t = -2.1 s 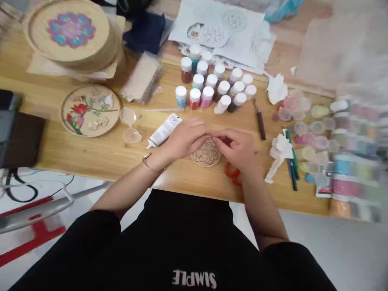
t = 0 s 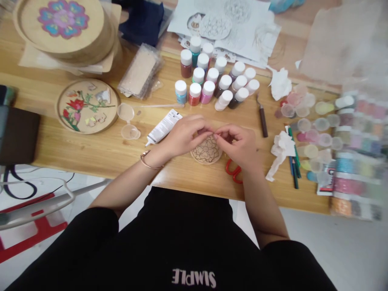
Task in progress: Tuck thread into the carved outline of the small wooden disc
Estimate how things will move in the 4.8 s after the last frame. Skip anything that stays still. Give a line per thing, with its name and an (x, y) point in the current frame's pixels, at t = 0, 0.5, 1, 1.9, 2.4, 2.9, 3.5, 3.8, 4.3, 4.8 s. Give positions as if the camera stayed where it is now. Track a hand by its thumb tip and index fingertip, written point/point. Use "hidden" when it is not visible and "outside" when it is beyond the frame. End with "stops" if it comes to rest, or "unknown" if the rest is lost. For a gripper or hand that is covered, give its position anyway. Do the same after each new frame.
thin gold wire thread: (215, 133) (213, 132) (213, 132) (213, 131) (213, 132) (213, 130) (231, 167) (256, 217) hidden hidden
left hand: (212, 133)/(210, 133) (211, 132)/(211, 133) (210, 133)/(211, 133) (210, 132)/(209, 132) (208, 130)/(208, 133) (212, 128)/(210, 131) (237, 185)/(228, 180) unknown
right hand: (215, 136)/(214, 137) (214, 136)/(211, 136) (214, 135)/(211, 137) (216, 135)/(210, 135) (217, 137)/(209, 130) (221, 137)/(208, 135) unknown

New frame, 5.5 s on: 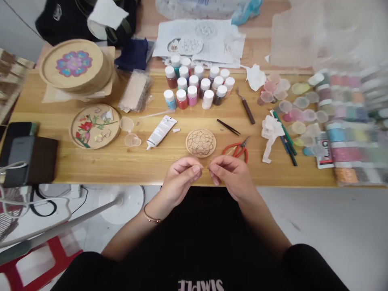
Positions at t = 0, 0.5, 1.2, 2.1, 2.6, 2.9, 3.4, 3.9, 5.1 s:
thin gold wire thread: (206, 168) (203, 161) (204, 161) (209, 134) (208, 132) (210, 131) (209, 133) (209, 133) (208, 141)
left hand: (203, 167)/(197, 172) (200, 161)/(199, 164) (201, 159)/(199, 166) (196, 156)/(192, 145) (206, 159)/(194, 136) (206, 158)/(195, 138) (200, 160)/(198, 152) stops
right hand: (210, 165)/(212, 170) (208, 156)/(208, 159) (206, 154)/(207, 159) (210, 137)/(213, 145) (206, 139)/(209, 144) (208, 138)/(211, 144) (206, 140)/(210, 147) (206, 140)/(209, 147) (206, 149)/(204, 149)

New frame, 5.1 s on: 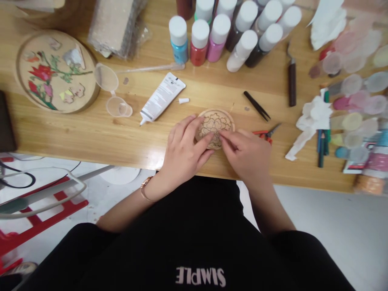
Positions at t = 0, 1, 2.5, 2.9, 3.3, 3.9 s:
thin gold wire thread: (226, 123) (228, 116) (228, 117) (229, 115) (228, 115) (226, 112)
right hand: (221, 135)/(217, 133) (221, 136)/(214, 133) (222, 140)/(218, 133) (221, 140)/(217, 133) (222, 140)/(218, 134) (253, 114)/(255, 103)

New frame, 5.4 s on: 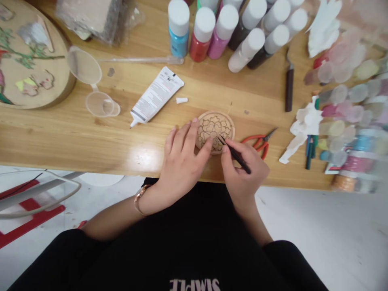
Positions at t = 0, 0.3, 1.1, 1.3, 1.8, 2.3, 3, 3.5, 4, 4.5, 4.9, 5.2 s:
thin gold wire thread: (228, 117) (228, 118) (230, 118) (230, 118) (228, 117) (228, 116) (228, 116) (227, 115) (227, 115) (218, 116) stops
right hand: (226, 148)/(224, 142) (225, 149)/(222, 144) (227, 149)/(222, 143) (227, 148)/(223, 143) (229, 148)/(227, 143) (226, 151)/(224, 145) (224, 150)/(220, 145) (223, 151)/(218, 145) (223, 152)/(218, 147) (224, 150)/(216, 146) (223, 153)/(217, 147) (225, 150)/(220, 145)

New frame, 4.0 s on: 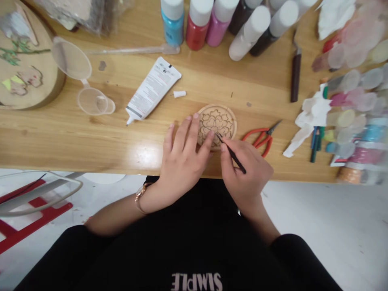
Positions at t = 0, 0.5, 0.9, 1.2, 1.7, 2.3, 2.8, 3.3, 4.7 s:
small round wooden disc with flower outline: (216, 127) (216, 127) (216, 127) (216, 127) (216, 127) (213, 136) (211, 140) stops
thin gold wire thread: (228, 108) (219, 110) (218, 111) (218, 111) (221, 107) (218, 116) (214, 125) (213, 128) (208, 130)
black tweezers: (232, 154) (233, 153) (233, 154) (235, 153) (252, 156) (251, 133) (246, 170) (229, 168) (228, 168)
left hand: (208, 151)/(214, 132) (207, 153)/(218, 133) (208, 152)/(215, 133) (208, 151)/(214, 133) (208, 150)/(214, 132) (209, 155)/(209, 141) (206, 160)/(208, 146) stops
right hand: (225, 147)/(219, 142) (226, 146)/(217, 142) (225, 149)/(218, 143) (227, 146)/(221, 141) (234, 149)/(244, 147) (237, 122)/(237, 118) (234, 158)/(240, 151) (218, 156)/(218, 155) (217, 158)/(214, 154)

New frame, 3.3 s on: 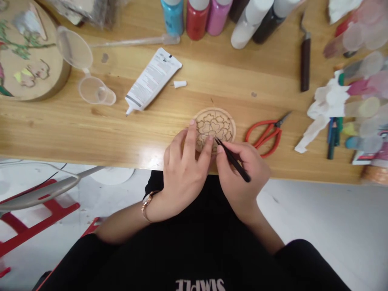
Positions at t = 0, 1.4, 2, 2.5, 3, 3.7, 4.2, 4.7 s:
thin gold wire thread: (214, 114) (209, 117) (210, 114) (209, 115) (202, 118) (204, 118) (201, 117) (200, 116)
black tweezers: (233, 160) (232, 160) (234, 156) (241, 150) (245, 146) (243, 145) (247, 133) (248, 128)
right hand: (221, 148)/(220, 146) (220, 150)/(216, 146) (222, 146)/(218, 141) (225, 143)/(221, 139) (226, 142)/(224, 138) (224, 146)/(218, 144) (227, 140)/(221, 143) (230, 140)/(223, 138)

